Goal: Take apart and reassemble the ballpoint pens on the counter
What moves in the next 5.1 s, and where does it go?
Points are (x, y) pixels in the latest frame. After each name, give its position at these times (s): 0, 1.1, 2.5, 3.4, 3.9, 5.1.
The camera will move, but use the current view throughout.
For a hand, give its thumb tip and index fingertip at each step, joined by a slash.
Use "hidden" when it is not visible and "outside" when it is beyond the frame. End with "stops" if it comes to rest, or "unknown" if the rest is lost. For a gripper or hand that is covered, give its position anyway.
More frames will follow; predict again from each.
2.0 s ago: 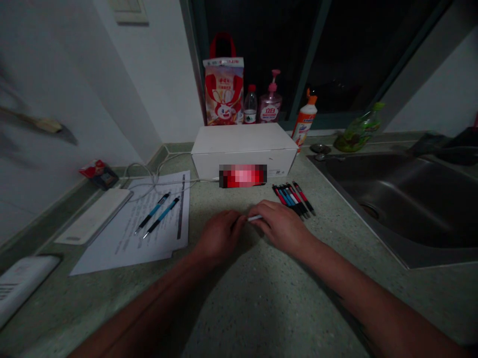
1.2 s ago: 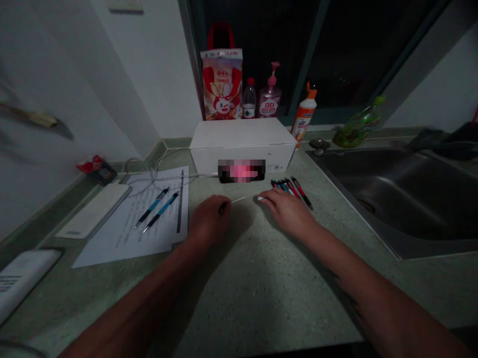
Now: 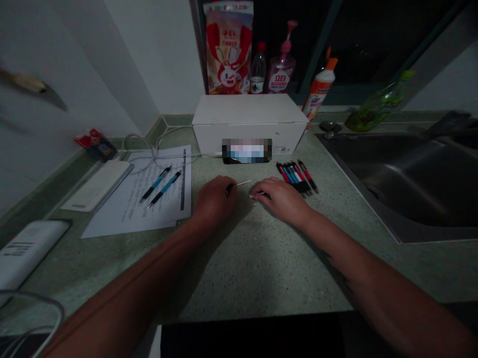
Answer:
black pen grip section: (229, 189) (238, 192) (237, 196) (243, 198) (249, 186) (254, 187)
thin pen ink refill: (243, 183) (253, 189) (261, 200) (257, 205) (255, 208) (255, 208)
left hand: (233, 187)/(236, 190) (240, 194)/(246, 190) (237, 195)/(240, 198) (250, 199)/(253, 188) (241, 190)/(245, 187) (241, 191)/(247, 191)
right hand: (255, 195)/(252, 197) (262, 188)/(259, 191) (274, 198)/(272, 201) (252, 204)/(247, 203) (261, 181)/(262, 193) (252, 190)/(251, 189)

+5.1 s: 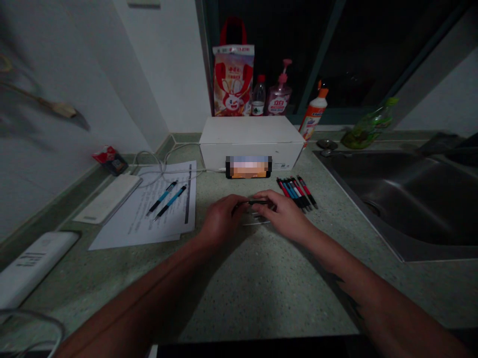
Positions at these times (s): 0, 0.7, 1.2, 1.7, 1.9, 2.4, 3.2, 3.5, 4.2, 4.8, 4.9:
black pen grip section: (255, 202) (249, 204) (258, 217) (258, 225) (258, 210) (258, 204) (256, 202) stops
left hand: (243, 205)/(248, 205) (246, 206)/(250, 207) (235, 205)/(240, 205) (234, 210)/(239, 212) (242, 207)/(247, 208) stops
right hand: (254, 205)/(253, 204) (254, 206)/(249, 208) (253, 221)/(249, 219) (255, 230)/(249, 226) (257, 214)/(253, 212) (258, 207)/(256, 206) (256, 206)/(254, 199) (256, 205)/(255, 202) (255, 207)/(254, 201) (256, 204)/(255, 206) (256, 204)/(256, 209)

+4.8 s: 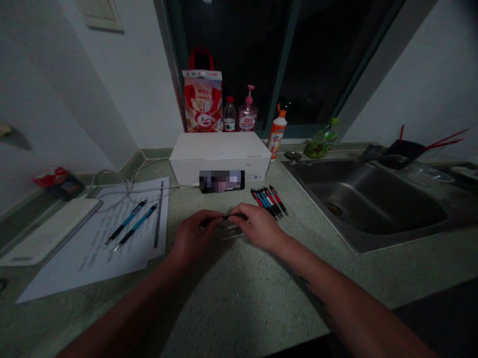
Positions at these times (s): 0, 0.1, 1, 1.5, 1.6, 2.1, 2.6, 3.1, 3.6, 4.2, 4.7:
black pen grip section: (231, 216) (228, 218) (241, 247) stops
left hand: (219, 219)/(221, 220) (219, 221)/(222, 221) (216, 226)/(219, 225) (215, 228)/(218, 233) (215, 230)/(217, 235) (211, 233)/(214, 238) (214, 233)/(215, 239) (213, 233)/(214, 238) (217, 235)/(220, 242) (218, 232)/(221, 237) (218, 230)/(220, 233)
right hand: (231, 218)/(230, 220) (231, 217)/(231, 223) (240, 228)/(237, 230) (239, 233)/(236, 235) (240, 235)/(238, 237) (245, 232)/(243, 235) (245, 232)/(244, 234) (245, 232)/(244, 235) (242, 234)/(241, 237) (235, 230)/(234, 233) (238, 226)/(238, 226)

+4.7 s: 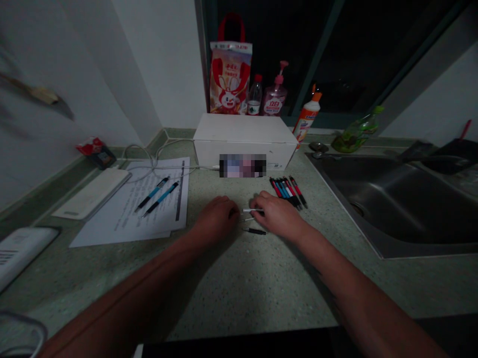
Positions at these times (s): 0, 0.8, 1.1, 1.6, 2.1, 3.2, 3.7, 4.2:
white ballpoint pen (barrel): (252, 210) (252, 211) (253, 202) (265, 193) (264, 191) (257, 190) stops
black pen grip section: (257, 232) (257, 232) (257, 232) (257, 232) (257, 232) (257, 232) (237, 193) (231, 189)
thin pen ink refill: (249, 220) (249, 220) (249, 220) (254, 214) (243, 191) stops
left hand: (235, 213)/(236, 216) (235, 210)/(239, 213) (239, 214)/(241, 210) (234, 211)/(236, 215) (226, 193)/(233, 196) (250, 224)/(251, 218) (229, 197)/(232, 198) (222, 191)/(225, 191)
right hand: (255, 212)/(254, 212) (252, 213)/(246, 211) (253, 205)/(250, 203) (265, 195)/(263, 194) (266, 194)/(262, 192) (264, 197)/(253, 188) (265, 196)/(252, 190) (264, 196)/(250, 191)

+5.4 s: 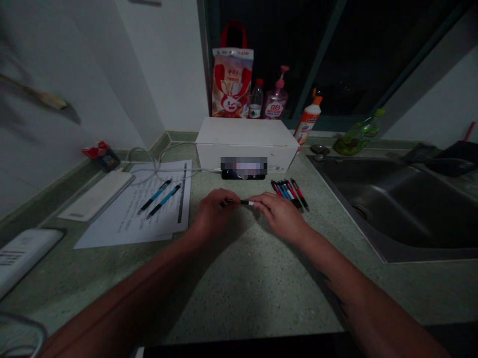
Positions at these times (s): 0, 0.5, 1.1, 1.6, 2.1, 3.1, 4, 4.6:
white ballpoint pen (barrel): (254, 204) (254, 205) (254, 204) (254, 204) (254, 204) (262, 200) (259, 196) (308, 180)
black pen grip section: (243, 202) (244, 204) (244, 203) (244, 203) (244, 204) (252, 212) (254, 216) hidden
left hand: (235, 204)/(238, 205) (234, 206)/(239, 208) (237, 200)/(238, 202) (238, 202)/(238, 203) (238, 203)/(239, 203) (249, 220)/(247, 220) (253, 227)/(251, 226) (237, 206)/(240, 202)
right hand: (255, 204)/(246, 205) (253, 205)/(251, 209) (253, 204)/(251, 208) (252, 204)/(251, 208) (252, 205)/(251, 209) (268, 184)/(271, 179) (253, 197)/(257, 175) (306, 185)/(306, 177)

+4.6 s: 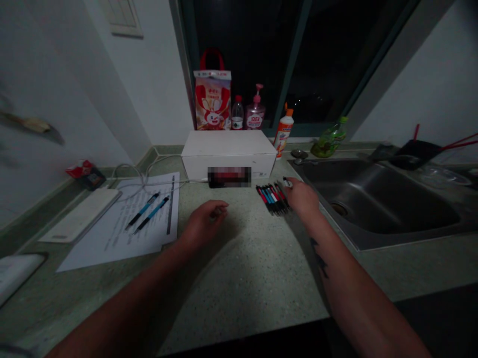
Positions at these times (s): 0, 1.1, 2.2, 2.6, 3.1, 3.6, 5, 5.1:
white ballpoint pen (barrel): (288, 183) (286, 196) stops
blue ballpoint pen: (152, 214) (217, 203) (235, 211) (236, 212) (235, 212) (241, 208) (232, 214) (231, 215)
black pen grip section: hidden hidden (225, 211) (225, 213) (225, 215) (219, 214) (228, 230) (228, 230)
thin pen ink refill: hidden hidden hidden hidden hidden (233, 210) (240, 226) (240, 226)
left hand: (223, 213)/(226, 209) (208, 207)/(213, 201) (225, 214)/(225, 210) (226, 214)/(225, 219) (227, 217)/(229, 213) (223, 213)/(224, 216) (228, 219)/(230, 217) (228, 218)/(229, 218)
right hand: (286, 187)/(286, 180) (230, 208)/(221, 199) (239, 213)/(235, 213) (238, 214)/(235, 213) (238, 214)/(234, 214) (242, 210)/(239, 209) (236, 215)/(230, 212) (235, 217)/(230, 214)

